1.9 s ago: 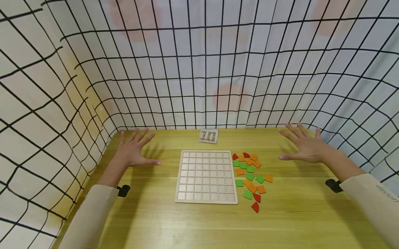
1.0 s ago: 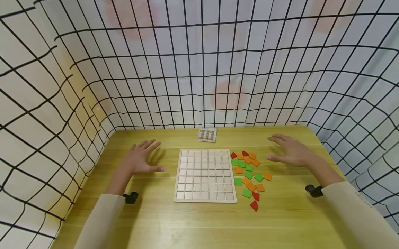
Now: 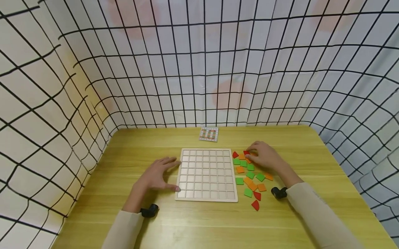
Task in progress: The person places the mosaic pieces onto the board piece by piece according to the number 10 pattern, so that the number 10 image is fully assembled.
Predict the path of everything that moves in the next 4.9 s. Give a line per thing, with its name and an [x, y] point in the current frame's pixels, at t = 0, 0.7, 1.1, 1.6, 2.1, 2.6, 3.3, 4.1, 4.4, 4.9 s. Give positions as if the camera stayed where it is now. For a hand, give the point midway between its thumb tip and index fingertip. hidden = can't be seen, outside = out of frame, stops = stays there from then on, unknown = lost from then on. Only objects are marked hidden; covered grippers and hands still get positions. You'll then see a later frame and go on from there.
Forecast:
red quarter-circle tile: [246, 153] [245, 151] [244, 152] [234, 153] [222, 156] [219, 158] stops
right hand: [248, 153] [247, 152] [244, 153] [235, 154] [224, 158] [220, 158] [228, 155] [257, 154] [260, 154] [263, 154]

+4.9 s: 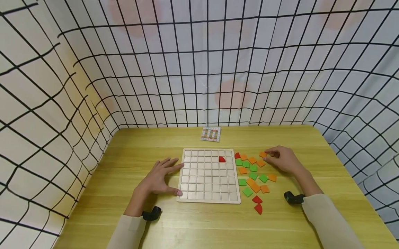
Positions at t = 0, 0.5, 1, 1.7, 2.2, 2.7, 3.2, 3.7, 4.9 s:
orange square tile: [263, 154] [261, 154] [247, 152] [219, 155] [215, 158] stops
right hand: [266, 155] [265, 155] [250, 153] [222, 156] [219, 159] [218, 159] [229, 155] [240, 156] [242, 154]

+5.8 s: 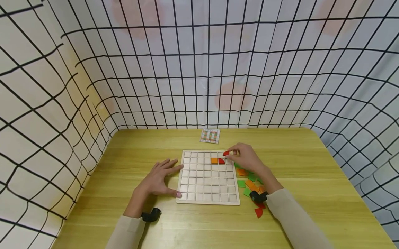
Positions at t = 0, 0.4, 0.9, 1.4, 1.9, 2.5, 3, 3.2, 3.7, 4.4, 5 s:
red quarter-circle tile: [226, 153] [213, 156] [208, 160] stops
green square tile: hidden hidden hidden hidden hidden hidden [252, 169] [252, 169] [255, 171] [253, 167] [242, 162]
right hand: [229, 154] [216, 157] [211, 160] [210, 160] [214, 159] [236, 159] [253, 167] [255, 169] [259, 171] [258, 168] [245, 163]

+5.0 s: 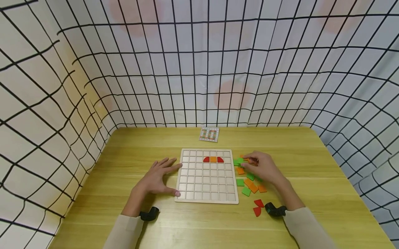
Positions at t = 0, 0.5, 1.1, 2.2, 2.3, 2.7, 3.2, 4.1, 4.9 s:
green square tile: [241, 161] [226, 161] [221, 165] stops
green square tile: [244, 164] [244, 164] [244, 164] [244, 164] [244, 164] [244, 164] [245, 165] [240, 159] [213, 162]
right hand: [244, 162] [229, 163] [225, 166] [234, 163] [237, 163] [245, 164] [248, 165] [243, 160] [216, 163]

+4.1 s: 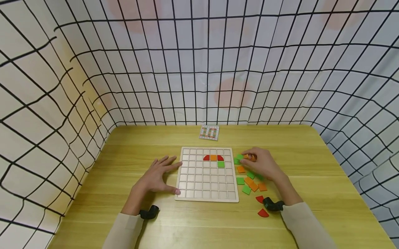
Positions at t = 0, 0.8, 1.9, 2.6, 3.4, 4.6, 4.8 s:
green square tile: [240, 158] [213, 161] [206, 164] stops
right hand: [243, 159] [216, 162] [210, 163] [215, 162] [253, 163] [272, 176] [273, 176]

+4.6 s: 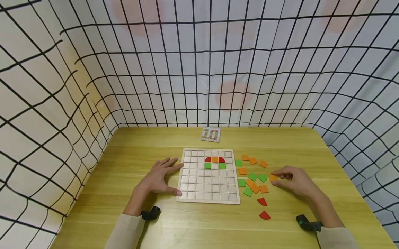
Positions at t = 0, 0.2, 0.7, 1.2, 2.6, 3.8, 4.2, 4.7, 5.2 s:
orange square tile: [273, 178] [273, 178] [271, 175] [258, 169] [223, 172] stops
right hand: [274, 178] [275, 178] [273, 176] [259, 171] [225, 172] [232, 168] [250, 162] [261, 162] [266, 164]

